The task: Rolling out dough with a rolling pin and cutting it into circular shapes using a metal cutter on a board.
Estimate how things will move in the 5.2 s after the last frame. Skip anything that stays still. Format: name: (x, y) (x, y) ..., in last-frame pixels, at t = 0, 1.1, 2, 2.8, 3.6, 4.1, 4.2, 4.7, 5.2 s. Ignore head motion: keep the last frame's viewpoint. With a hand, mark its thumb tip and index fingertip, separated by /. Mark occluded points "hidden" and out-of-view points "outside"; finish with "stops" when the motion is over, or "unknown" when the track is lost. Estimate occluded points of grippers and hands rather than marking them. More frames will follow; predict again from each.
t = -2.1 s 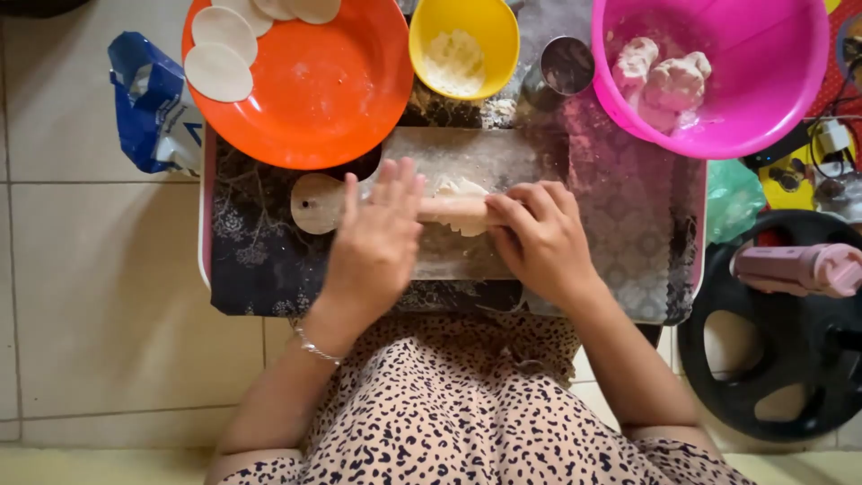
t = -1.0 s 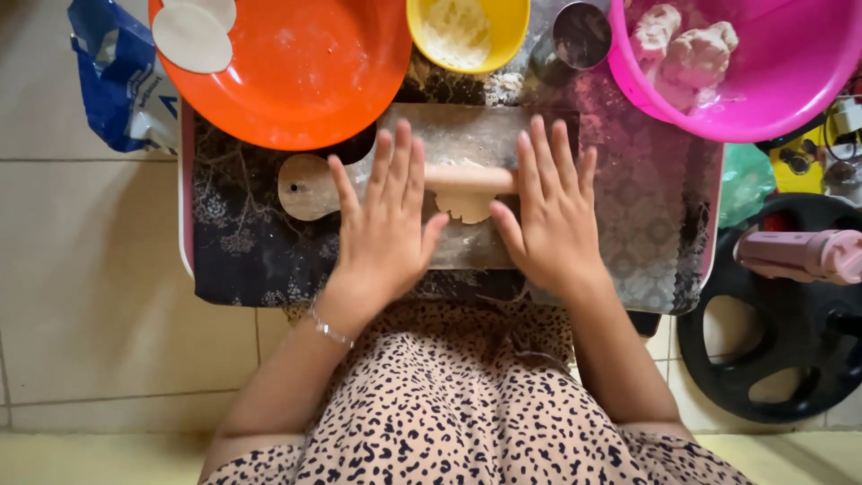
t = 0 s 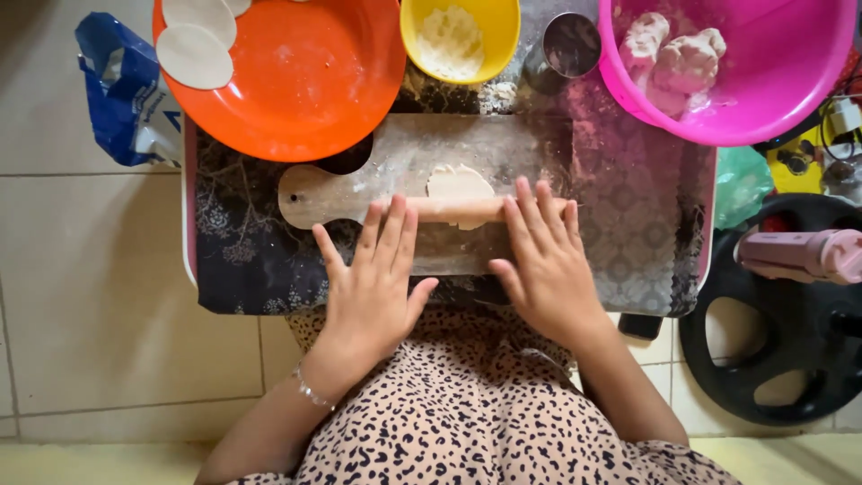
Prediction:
wooden rolling pin: (474, 210) (462, 166) (483, 189) stops
wooden cutting board: (451, 232) (451, 232) (452, 201) (471, 218) (463, 222) stops
left hand: (437, 279)/(410, 207) (448, 76)/(412, 2) (332, 225)/(335, 191) (358, 237)/(358, 183) (247, 136)/(244, 130) (196, 136)/(168, 114) (249, 153)/(243, 132) (446, 150)/(422, 79) (453, 141)/(420, 66)
right hand: (494, 257)/(513, 195) (504, 97)/(507, 92) (605, 180)/(604, 178) (618, 183)/(607, 192) (680, 140)/(694, 119) (711, 142)/(797, 107) (696, 159)/(709, 129) (530, 166)/(535, 150) (518, 150)/(539, 108)

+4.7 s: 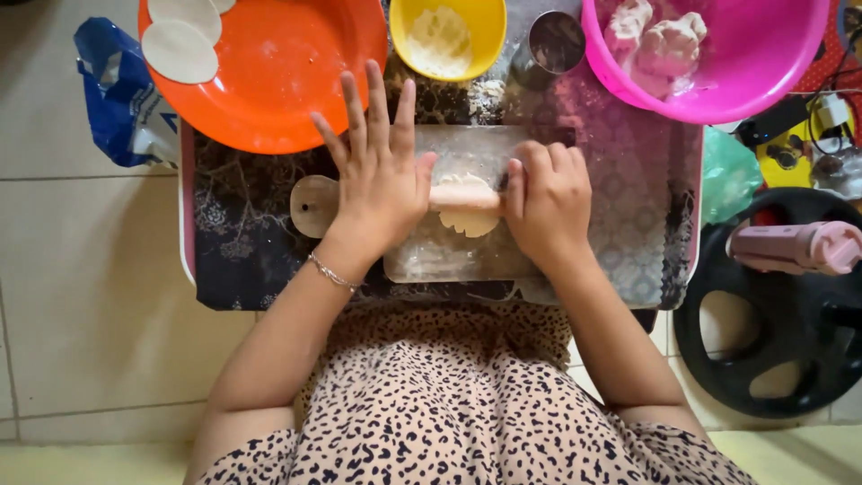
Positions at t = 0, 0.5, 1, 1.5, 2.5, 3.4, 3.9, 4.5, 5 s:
wooden rolling pin: (467, 198) (468, 191) (466, 205) (460, 205) (471, 196) (467, 182) (470, 178) (469, 182) (467, 205)
left hand: (433, 151)/(406, 81) (441, 142)/(404, 68) (442, 188)/(408, 119) (269, 229)/(249, 167) (453, 139)/(419, 73) (451, 86)/(413, 29) (450, 80)/(409, 19) (449, 88)/(412, 25) (446, 158)/(423, 89)
right hand: (516, 165)/(520, 149) (504, 150)/(524, 107) (495, 192)/(520, 140) (495, 225)/(501, 193) (528, 171)/(529, 136) (492, 108)/(509, 125) (492, 106)/(508, 120) (485, 114)/(504, 127) (488, 168)/(504, 111)

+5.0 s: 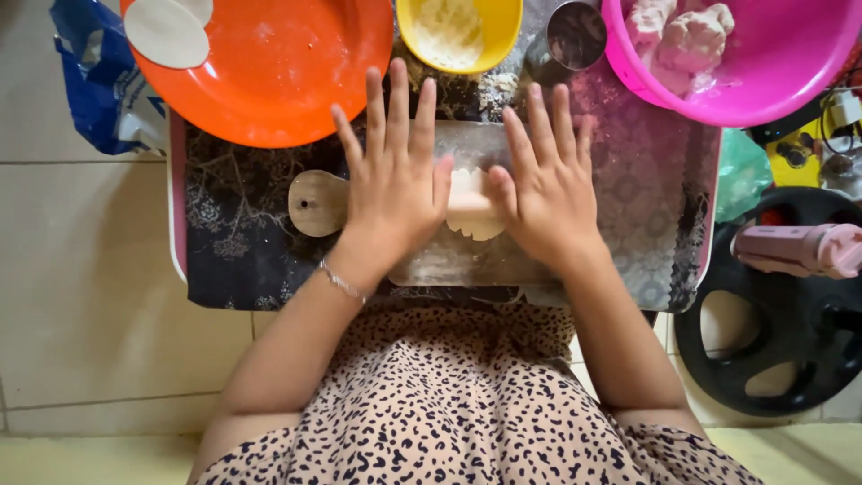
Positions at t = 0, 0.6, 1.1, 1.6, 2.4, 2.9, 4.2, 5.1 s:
wooden rolling pin: (470, 205) (471, 224) (472, 228) (475, 185) (474, 186) (482, 240) (623, 146) (621, 146)
flattened piece of dough: (471, 202) (471, 202) (471, 202) (471, 202) (471, 202) (471, 202) (486, 226) (481, 227)
left hand: (448, 154)/(425, 80) (447, 199)/(434, 127) (454, 200)/(433, 130) (455, 104)/(427, 32) (461, 108)/(432, 34) (425, 184)/(426, 144) (483, 188)/(488, 187) (482, 208)/(481, 216)
right hand: (493, 166)/(511, 105) (490, 211)/(509, 148) (491, 215)/(510, 152) (498, 130)/(512, 70) (490, 136)/(507, 76) (525, 253)/(542, 231) (609, 194)/(633, 185) (606, 193)/(630, 186)

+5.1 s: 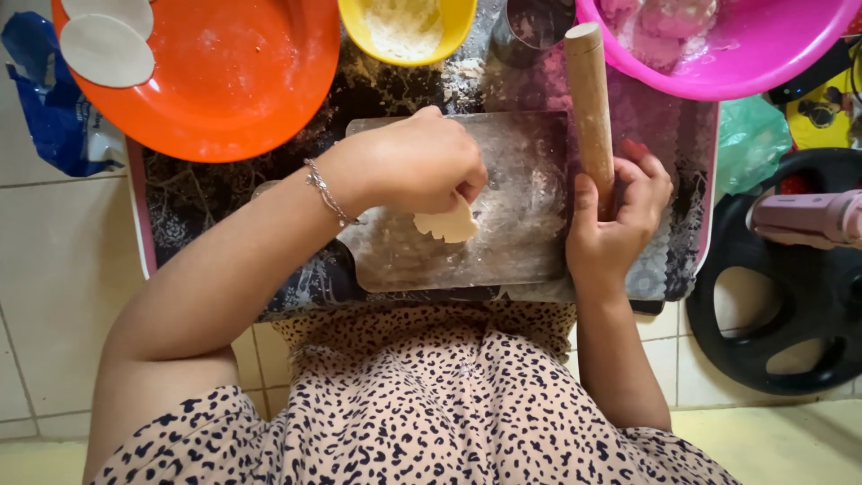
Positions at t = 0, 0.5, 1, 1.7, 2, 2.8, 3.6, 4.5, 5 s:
wooden rolling pin: (593, 121) (592, 121) (618, 147) (625, 169) (625, 169) (625, 169) (625, 169) (668, 203) (422, 202)
metal ring cutter: (535, 24) (535, 24) (535, 24) (536, 23) (468, 191) (436, 212) (528, 132) (499, 123) (499, 123)
flattened piece of dough: (447, 218) (449, 217) (454, 213) (431, 208) stops
left hand: (449, 199)/(449, 206) (439, 191)/(449, 203) (452, 177)/(449, 175) (444, 278)/(424, 190) (391, 225)/(387, 181) (416, 225)/(416, 185) (409, 217)/(391, 173) (334, 214)/(338, 190) (384, 223)/(377, 190)
right hand: (576, 174)/(605, 164) (577, 175)/(605, 163) (618, 202)/(640, 185) (534, 80)/(547, 66) (483, 225)/(497, 218) (465, 249)/(466, 225) (524, 159)/(554, 88) (671, 253)/(684, 213) (465, 216)/(452, 182)

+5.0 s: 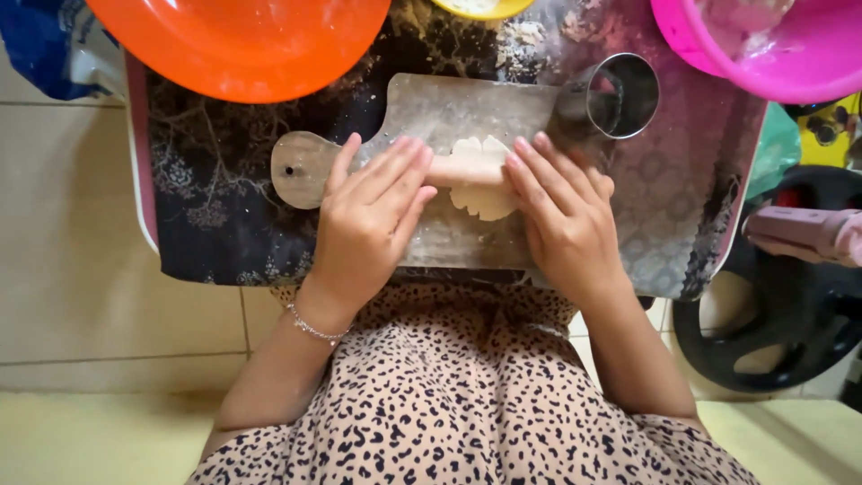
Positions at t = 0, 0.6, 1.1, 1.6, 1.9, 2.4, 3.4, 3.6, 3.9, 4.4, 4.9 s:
wooden rolling pin: (478, 171) (503, 196) (502, 204) (499, 157) (501, 165) (664, 142) (662, 162) stops
metal ring cutter: (612, 98) (612, 98) (612, 98) (612, 98) (612, 98) (612, 98) (507, 190) (505, 186) (505, 187) (504, 194) (498, 189)
left hand: (431, 190)/(429, 153) (420, 222)/(425, 193) (422, 239)/(422, 208) (446, 162)/(419, 87) (443, 148)/(414, 69) (470, 182)/(447, 135) (456, 193)/(470, 159) (458, 195)/(466, 164) (458, 194)/(467, 163) (468, 199)/(470, 159) (466, 192)/(473, 156)
right hand: (513, 192)/(509, 154) (525, 231)/(513, 195) (524, 255)/(514, 213) (504, 185)/(524, 105) (508, 181)/(516, 148) (654, 170)/(680, 158) (507, 229)/(532, 205) (502, 228)/(527, 192) (505, 230)/(533, 192) (507, 228)/(554, 144) (490, 229)/(504, 143)

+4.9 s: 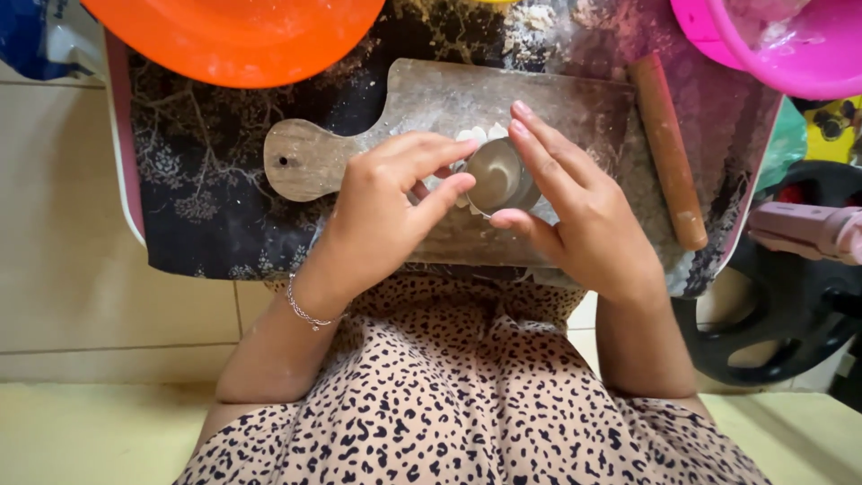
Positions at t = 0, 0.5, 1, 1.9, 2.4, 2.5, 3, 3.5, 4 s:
metal ring cutter: (501, 178) (497, 185) (493, 174) (597, 138) (587, 128) (599, 122) stops
flattened piece of dough: (489, 172) (489, 172) (489, 172) (489, 172) (497, 171) (496, 169) (490, 167) (504, 163) (497, 166)
left hand: (466, 181)/(475, 142) (446, 174)/(440, 130) (360, 129)/(383, 114) (404, 146)/(405, 125) (501, 192)/(503, 116) (497, 186)/(490, 111) (459, 172)/(465, 130) (484, 169)/(479, 124) (475, 151)/(463, 103)
right hand: (491, 220)/(508, 129) (479, 235)/(519, 111) (451, 184)/(458, 149) (619, 119)/(624, 82) (555, 125)/(616, 74) (615, 138)/(662, 100) (488, 196)/(515, 162) (488, 194)/(513, 156) (497, 194)/(517, 161)

